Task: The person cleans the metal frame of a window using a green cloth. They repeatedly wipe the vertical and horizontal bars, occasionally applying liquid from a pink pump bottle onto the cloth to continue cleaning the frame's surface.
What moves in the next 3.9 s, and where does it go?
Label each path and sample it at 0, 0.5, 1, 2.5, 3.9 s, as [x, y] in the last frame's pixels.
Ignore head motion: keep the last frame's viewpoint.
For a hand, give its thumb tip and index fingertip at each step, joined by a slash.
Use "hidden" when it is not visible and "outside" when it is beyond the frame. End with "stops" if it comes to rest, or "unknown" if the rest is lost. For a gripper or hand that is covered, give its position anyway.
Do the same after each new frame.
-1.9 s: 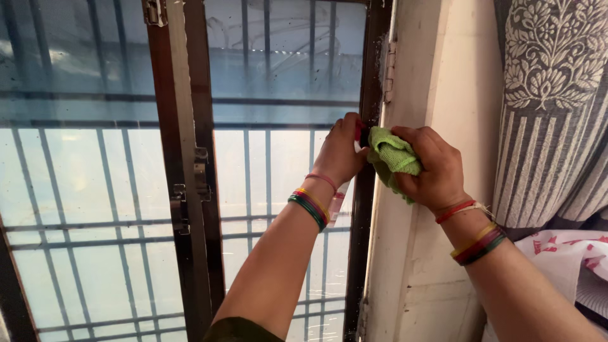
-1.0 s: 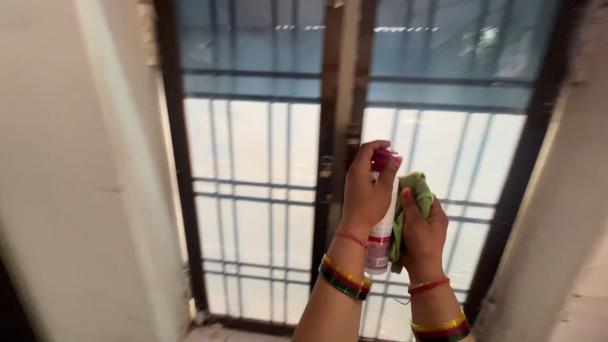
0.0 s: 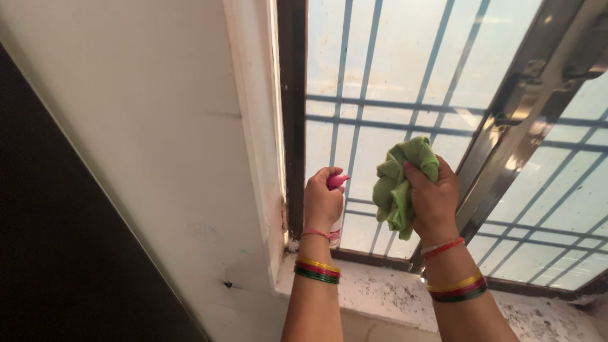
green cloth: [401, 182] [362, 207] [357, 209] outside outside
pump bottle with pink top: [335, 211] [328, 235] [330, 240] [369, 219] [369, 219]
left hand: [341, 187]/[341, 171] [335, 223]/[341, 210] [334, 227]/[345, 213] outside outside
right hand: [409, 164]/[413, 153] [363, 190]/[364, 182] [360, 192]/[363, 183] outside outside

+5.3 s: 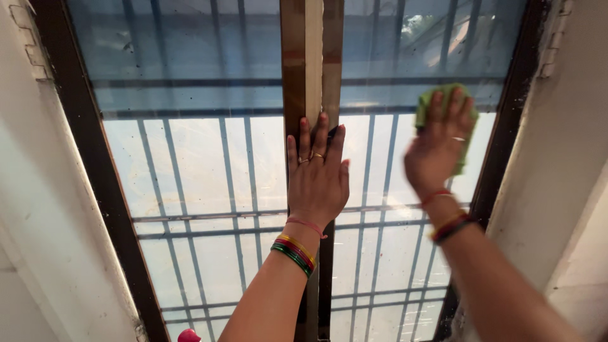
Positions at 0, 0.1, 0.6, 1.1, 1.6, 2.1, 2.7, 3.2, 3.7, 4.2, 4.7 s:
green cloth: [446, 122] [403, 128] [421, 163] [404, 105] [434, 168] [367, 163] [364, 93] [352, 133] [350, 57] [341, 139] [347, 204]
left hand: [345, 161]/[339, 126] [352, 160]/[339, 126] [340, 160]/[336, 125] [364, 164]/[333, 121] [343, 163]/[335, 128] [343, 160]/[331, 127] [333, 158]/[306, 119] [335, 162]/[307, 122] [329, 162]/[302, 123] [314, 196]/[308, 152] [309, 204]/[314, 157]
right hand: [425, 131]/[433, 89] [380, 141]/[386, 99] [409, 184]/[392, 162] [385, 122]/[395, 78] [410, 187]/[408, 153] [338, 176]/[348, 143] [350, 107]/[350, 72] [334, 146]/[323, 133] [345, 63]/[325, 51] [341, 155]/[333, 130] [351, 207]/[345, 186]

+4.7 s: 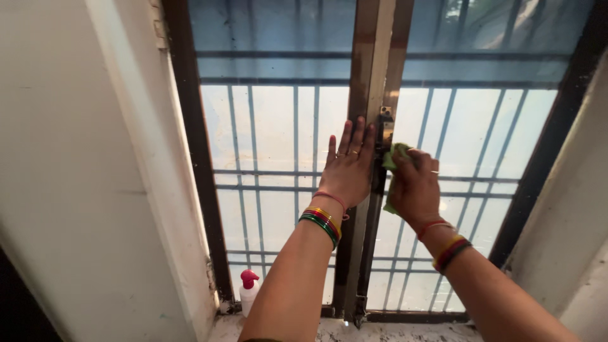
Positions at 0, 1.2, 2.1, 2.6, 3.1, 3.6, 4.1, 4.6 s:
green cloth: [396, 169] [384, 137] [388, 119] [377, 156] [426, 127] [410, 151] [428, 149] [415, 144]
left hand: [362, 168]/[369, 127] [362, 172]/[357, 123] [352, 177]/[349, 118] [348, 175]/[351, 123] [397, 144]/[397, 101] [398, 135]/[398, 104] [398, 134]/[396, 110] [395, 135]/[393, 114]
right hand: [400, 172]/[395, 153] [371, 166]/[369, 133] [374, 130]/[369, 112] [371, 178]/[361, 154] [437, 126]/[432, 96] [378, 168]/[401, 140] [435, 166]/[420, 138] [382, 159]/[398, 129]

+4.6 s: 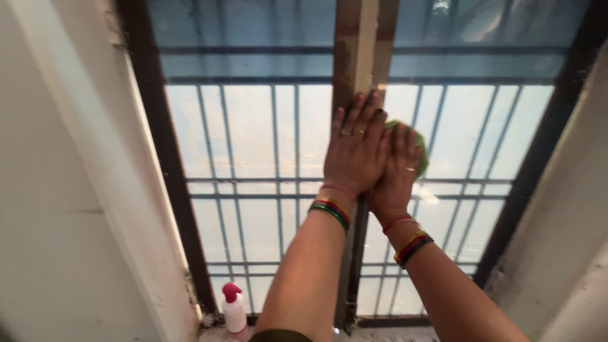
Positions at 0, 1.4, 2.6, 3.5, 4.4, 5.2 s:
green cloth: [407, 147] [486, 118] [448, 91] [439, 94] [490, 135] [516, 108]
left hand: [385, 139]/[383, 115] [387, 139]/[384, 102] [385, 139]/[380, 105] [399, 108]/[399, 58] [399, 106]/[396, 65] [398, 111]/[397, 69]
right hand: [372, 163]/[389, 131] [466, 139]/[481, 94] [425, 116]/[443, 66] [438, 122]/[424, 85] [464, 144]/[500, 116] [493, 118]/[531, 84]

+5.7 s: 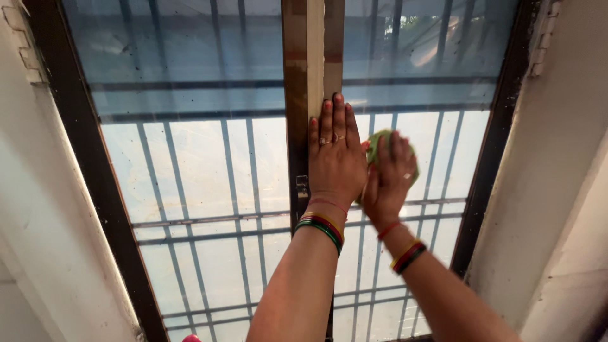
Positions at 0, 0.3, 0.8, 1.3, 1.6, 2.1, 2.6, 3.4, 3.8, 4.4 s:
green cloth: [388, 160] [440, 125] [397, 171] [448, 152] [414, 181] [401, 179] [418, 181] [465, 138] [438, 220] [509, 65]
left hand: [364, 138]/[345, 104] [351, 139]/[346, 102] [363, 140]/[345, 106] [380, 147]/[346, 108] [382, 148]/[348, 109] [382, 149]/[350, 110] [379, 148]/[349, 110] [381, 156]/[348, 108] [418, 172]/[441, 124] [407, 152]/[424, 108]
right hand: [376, 167]/[383, 135] [437, 129]/[446, 96] [376, 176]/[402, 150] [440, 154]/[463, 126] [406, 181]/[432, 167] [380, 195]/[376, 167] [400, 179]/[432, 163] [443, 149]/[473, 114] [435, 232]/[410, 212] [488, 89]/[524, 49]

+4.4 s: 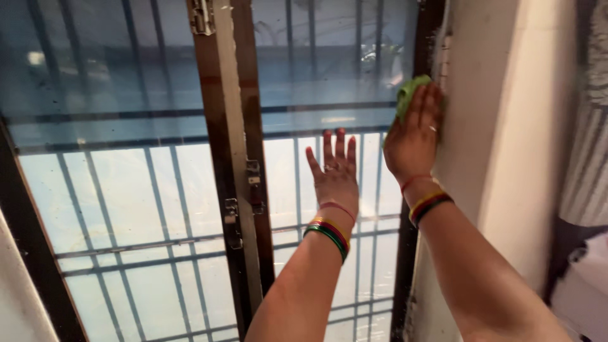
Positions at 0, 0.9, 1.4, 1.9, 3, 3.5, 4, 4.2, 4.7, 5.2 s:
green cloth: [413, 98] [408, 85] [404, 158] [406, 148] [409, 118] [386, 204] [408, 117] [408, 89] [412, 145] [399, 217]
left hand: [338, 176]/[350, 135] [330, 181]/[350, 137] [333, 181]/[351, 138] [331, 182]/[353, 139] [328, 180]/[352, 137] [338, 178]/[352, 136] [331, 183]/[349, 139] [331, 182]/[349, 138] [331, 185]/[353, 140] [305, 214]/[312, 155]
right hand: [400, 119]/[422, 85] [408, 116]/[410, 74] [396, 180]/[407, 146] [400, 169]/[408, 132] [405, 144]/[410, 100] [378, 220]/[360, 191] [408, 133]/[401, 101] [398, 104]/[403, 71] [400, 160]/[408, 129] [379, 229]/[400, 197]

